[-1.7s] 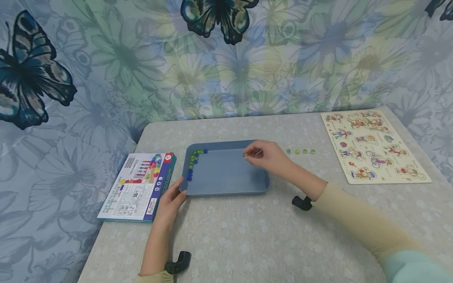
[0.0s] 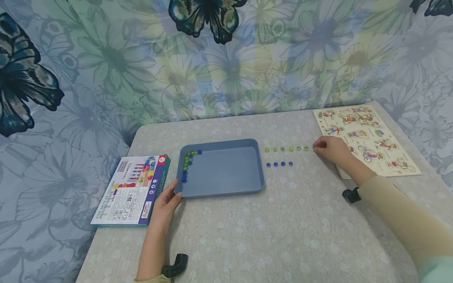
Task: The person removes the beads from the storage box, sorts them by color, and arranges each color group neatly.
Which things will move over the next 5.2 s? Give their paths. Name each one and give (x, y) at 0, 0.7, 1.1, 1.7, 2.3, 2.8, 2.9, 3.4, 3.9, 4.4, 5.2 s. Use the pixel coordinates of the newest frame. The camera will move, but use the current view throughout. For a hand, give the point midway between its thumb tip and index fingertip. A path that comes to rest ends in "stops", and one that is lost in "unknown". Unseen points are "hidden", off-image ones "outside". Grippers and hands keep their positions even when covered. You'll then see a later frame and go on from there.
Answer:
blue glass bead: (184, 181) (184, 181) (184, 181) (184, 181) (184, 181) (184, 180) (184, 180) (188, 179) (227, 165) (298, 156) (298, 162)
right hand: (308, 148) (309, 148) (292, 134) (213, 175) (178, 181) (178, 182) (178, 182) (182, 181) (221, 169) (291, 158) (293, 164)

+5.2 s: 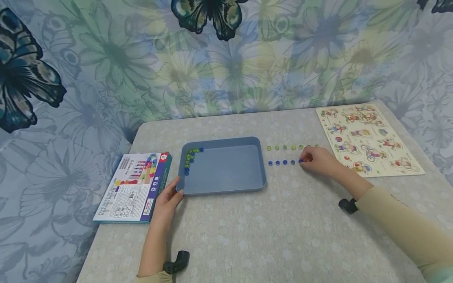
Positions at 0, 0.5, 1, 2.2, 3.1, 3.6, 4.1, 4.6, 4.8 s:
blue glass bead: (186, 173) (186, 173) (186, 173) (186, 173) (185, 175) (189, 178) (215, 165) (287, 151) (306, 152)
right hand: (295, 163) (295, 162) (277, 152) (182, 174) (180, 177) (183, 179) (210, 168) (281, 154) (299, 155)

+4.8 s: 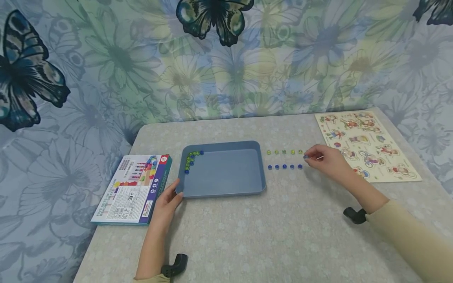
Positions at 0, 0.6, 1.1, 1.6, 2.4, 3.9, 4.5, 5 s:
blue glass bead: (306, 156) (308, 166) stops
blue glass bead: (187, 171) (187, 171) (187, 171) (187, 171) (187, 171) (185, 174) (188, 177) (199, 173)
right hand: (298, 158) (302, 167) (302, 168) (301, 165) (233, 160) (179, 175) (182, 178) (194, 175)

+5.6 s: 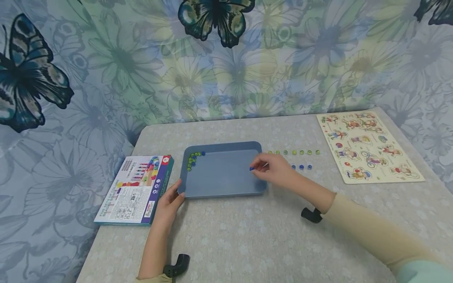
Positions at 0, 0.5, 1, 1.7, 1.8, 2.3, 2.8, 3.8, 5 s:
blue glass bead: (251, 168) (310, 163) (321, 165) (317, 165) stops
right hand: (246, 171) (303, 164) (316, 167) (311, 167) (311, 167) (310, 167) (301, 151) (217, 158) (188, 164)

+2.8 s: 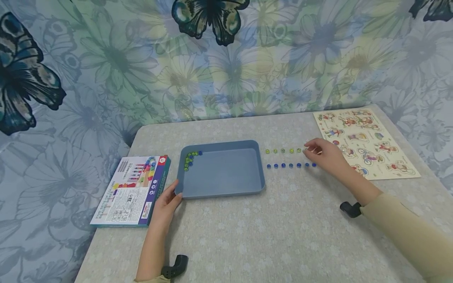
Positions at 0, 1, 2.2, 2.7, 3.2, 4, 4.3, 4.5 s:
blue glass bead: (190, 164) (190, 164) (190, 164) (190, 165) (188, 169) (237, 156) (267, 163) (269, 171)
right hand: (298, 149) (214, 158) (185, 164) (183, 166) (182, 170) (231, 159) (260, 166) (264, 173)

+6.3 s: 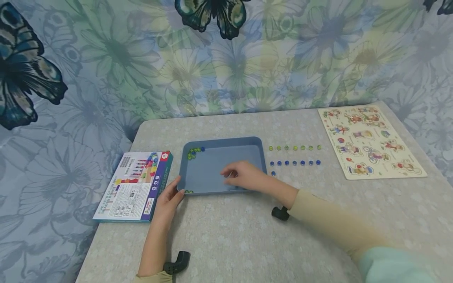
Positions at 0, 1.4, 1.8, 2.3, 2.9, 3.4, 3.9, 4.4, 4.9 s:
green glass bead: (190, 191) (189, 188) (213, 172) (294, 147) (330, 147) stops
right hand: (217, 179) (185, 188) (207, 174) (287, 148) (323, 148) (321, 148) (321, 147) (317, 141) (251, 155)

